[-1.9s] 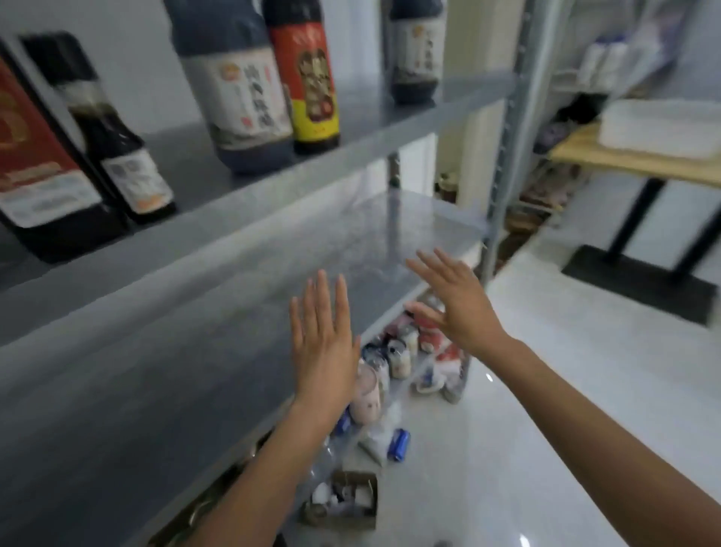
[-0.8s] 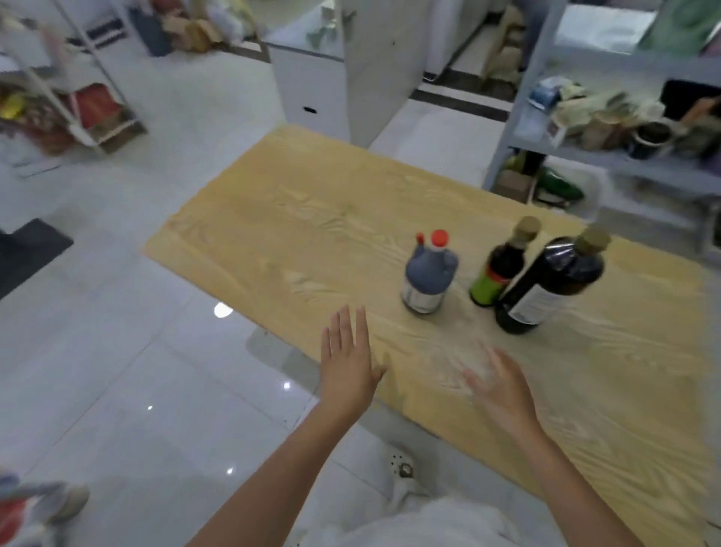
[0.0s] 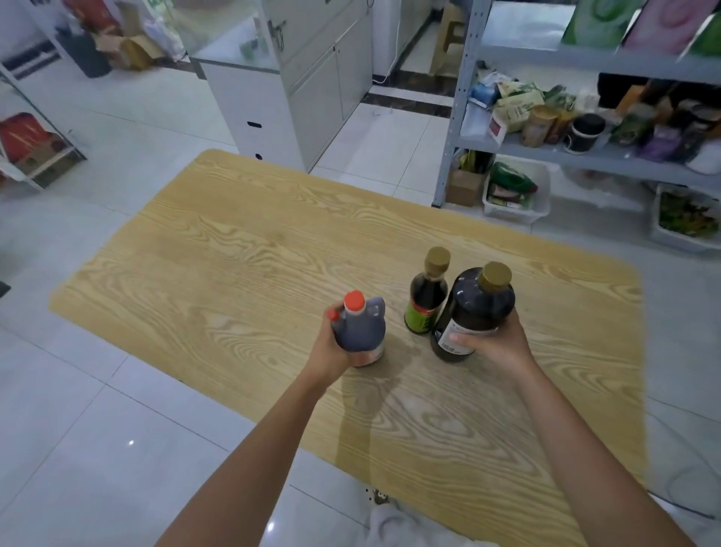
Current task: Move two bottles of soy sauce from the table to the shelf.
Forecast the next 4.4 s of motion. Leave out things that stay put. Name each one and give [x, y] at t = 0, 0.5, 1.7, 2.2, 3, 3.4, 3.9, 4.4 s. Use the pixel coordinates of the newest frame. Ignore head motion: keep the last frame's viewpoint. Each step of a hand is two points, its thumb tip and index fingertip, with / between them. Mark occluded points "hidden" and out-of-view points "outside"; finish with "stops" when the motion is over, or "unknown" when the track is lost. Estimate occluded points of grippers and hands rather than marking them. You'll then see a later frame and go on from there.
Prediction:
blue-grey spouted jug with red cap: [359, 332] [361, 379] hidden hidden hidden hidden hidden hidden
large dark bottle with gold cap and white back label: [473, 315] [440, 359] hidden hidden hidden hidden hidden hidden
left hand: [373, 357]/[351, 310] [383, 405]/[355, 354] unknown
right hand: [448, 338]/[468, 298] [417, 389]/[436, 343] unknown

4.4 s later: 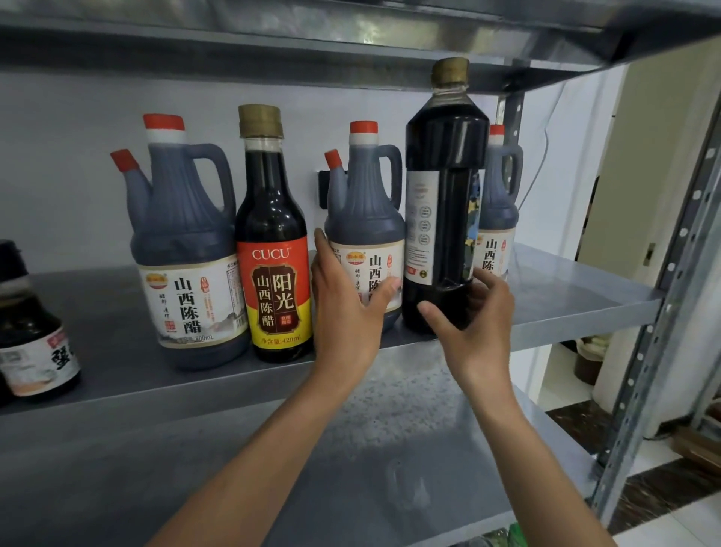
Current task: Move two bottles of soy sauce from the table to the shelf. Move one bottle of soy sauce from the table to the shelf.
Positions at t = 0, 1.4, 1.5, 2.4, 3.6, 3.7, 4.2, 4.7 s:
slim bottle with green and red label: hidden hidden hidden hidden hidden hidden [638, 425] [579, 227]

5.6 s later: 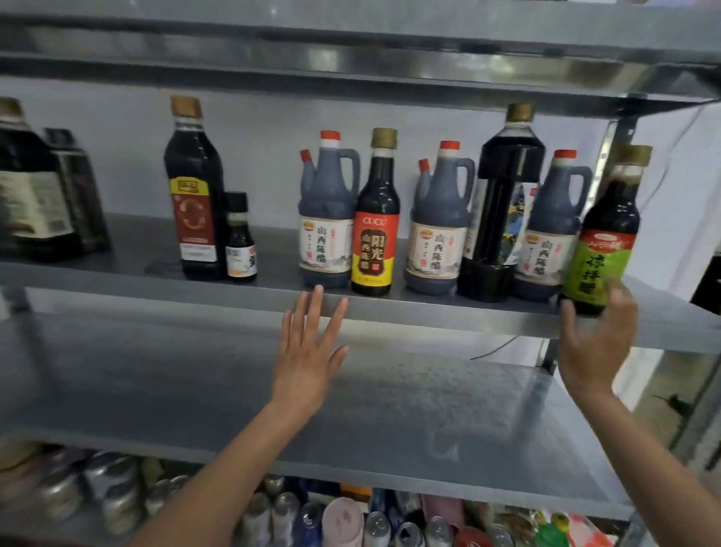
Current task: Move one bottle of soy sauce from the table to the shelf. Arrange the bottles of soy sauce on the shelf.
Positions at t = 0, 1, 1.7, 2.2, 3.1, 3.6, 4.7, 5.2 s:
dark bottle with black and gold label: [77, 194] [77, 194] [87, 198] [65, 195] [46, 191] [46, 197] [77, 198] [38, 191]
dark bottle with black and gold label: hidden [82, 184] [82, 184] [82, 184] [124, 200] [88, 200] [129, 202] [95, 197]
left hand: [341, 346]/[336, 298] [1, 262]/outside [19, 239]/[7, 204] [20, 232]/outside [48, 237]/outside [25, 233]/[19, 218] [83, 246]/[78, 211] [70, 239]/[53, 213]
right hand: [567, 297]/[608, 277] [43, 267]/[66, 224] [39, 238]/[62, 216] [34, 214]/[53, 210] [93, 252]/[135, 216] [62, 257]/[92, 218] [109, 253]/[132, 227] [85, 248]/[92, 221]

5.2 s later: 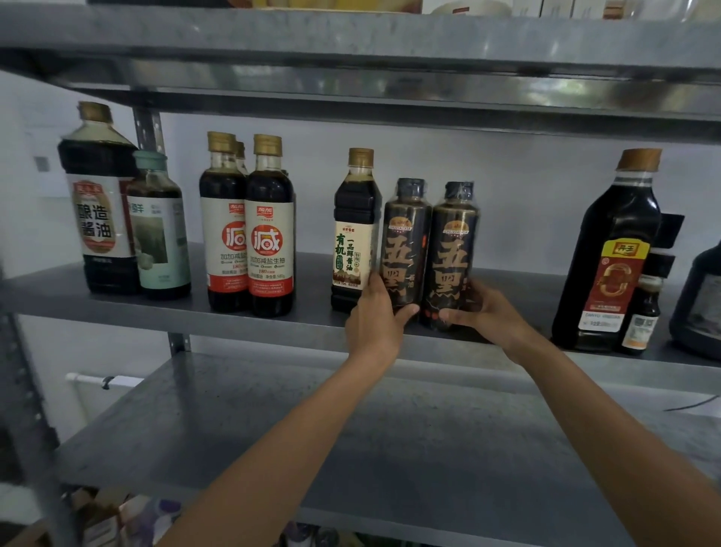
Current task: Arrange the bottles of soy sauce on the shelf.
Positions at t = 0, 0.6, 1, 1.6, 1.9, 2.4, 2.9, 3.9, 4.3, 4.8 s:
square soy sauce bottle with cream label: [356, 235] [346, 229] [335, 234] [490, 257] [475, 248] [433, 243] stops
square soy sauce bottle with cream label: [240, 164] [240, 164] [240, 164] [240, 164] [240, 164] [240, 164] [237, 184] [232, 218] [210, 218] [193, 216]
dark bottle with black and gold label: [404, 250] [382, 248] [382, 248] [382, 248] [382, 248] [343, 244] [337, 247] stops
dark bottle with black and gold label: [453, 255] [438, 255] [431, 254] [379, 254] stops
soy sauce bottle with red and white label: [269, 229] [269, 229] [269, 229] [269, 229] [269, 229] [269, 229] [269, 229] [301, 232] [307, 231] [288, 227]
left hand: [415, 301]/[381, 270] [365, 292]/[334, 259] [361, 300]/[315, 275] [441, 294]/[400, 258] [391, 283]/[371, 244] [348, 280]/[325, 246] [245, 278]/[216, 238] [239, 272]/[230, 242] [229, 270]/[205, 261] [217, 270]/[185, 251]
right hand: [436, 312]/[444, 282] [421, 312]/[426, 282] [412, 309]/[424, 280] [471, 291]/[485, 265] [463, 277]/[468, 254] [422, 272]/[424, 250] [257, 282]/[273, 244] [266, 291]/[305, 267] [270, 290]/[306, 265] [211, 277]/[309, 254]

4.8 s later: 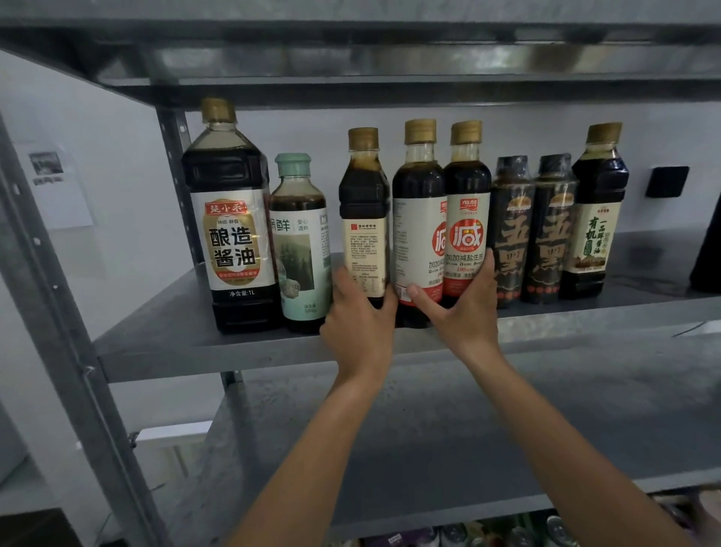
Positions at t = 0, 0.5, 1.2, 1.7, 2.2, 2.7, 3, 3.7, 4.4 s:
square soy sauce bottle with cream label: [364, 223] [378, 238] [720, 210] [632, 214] [644, 205] stops
dark bottle with black and gold label: [431, 170] [431, 170] [431, 170] [431, 170] [431, 170] [414, 234] [416, 234] [390, 239] [473, 250]
soy sauce bottle with red and white label: [419, 228] [419, 228] [419, 228] [398, 227] [315, 243] [284, 289] [279, 297] [283, 286] [386, 255]
left hand: [389, 280]/[339, 265] [404, 311]/[349, 283] [495, 249]/[440, 223] [445, 260]/[402, 237] [368, 287]/[335, 256] [303, 339]/[273, 299] [279, 353]/[257, 308] [279, 339]/[252, 299] [411, 302]/[374, 263]
right hand: [404, 287]/[485, 246] [428, 286]/[494, 250] [716, 256]/[697, 228] [629, 233]/[620, 221] [551, 181]/[569, 140] [405, 178]/[410, 164] [423, 158]/[428, 161] [366, 167]/[387, 172] [451, 232]/[487, 181]

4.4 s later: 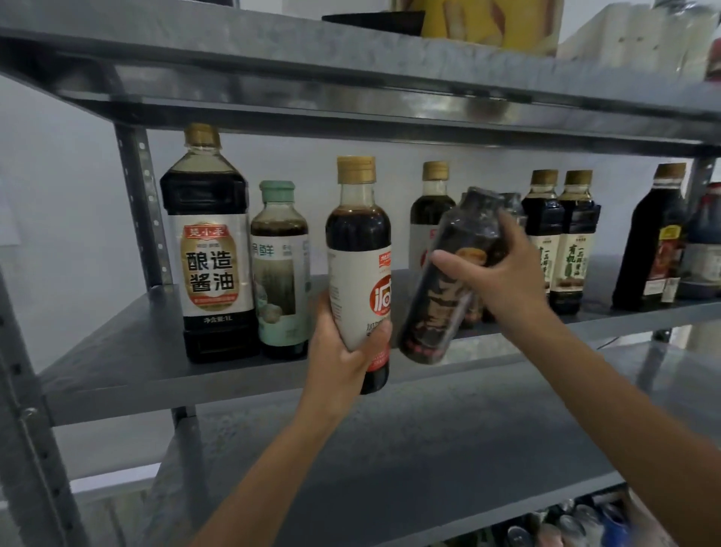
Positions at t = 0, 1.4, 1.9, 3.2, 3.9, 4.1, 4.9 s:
dark bottle with black and gold label: [451, 276] [498, 363] [476, 377] [443, 263] [445, 264] [446, 263] [439, 272]
soy sauce bottle with red and white label: [359, 279] [320, 252] [320, 252] [320, 252] [320, 252] [320, 252] [339, 251]
soy sauce bottle with red and white label: [429, 226] [433, 251] [412, 249] [395, 251] [394, 253] stops
left hand: [396, 325]/[359, 288] [433, 327]/[399, 287] [424, 324]/[394, 292] [417, 320]/[381, 292] [415, 317]/[372, 293] [416, 319]/[373, 291] [301, 321]/[244, 284]
right hand: [434, 260]/[460, 215] [478, 338]/[474, 302] [459, 350]/[444, 311] [425, 230]/[423, 189] [430, 237]/[429, 190] [427, 236]/[428, 192] [322, 183]/[321, 173]

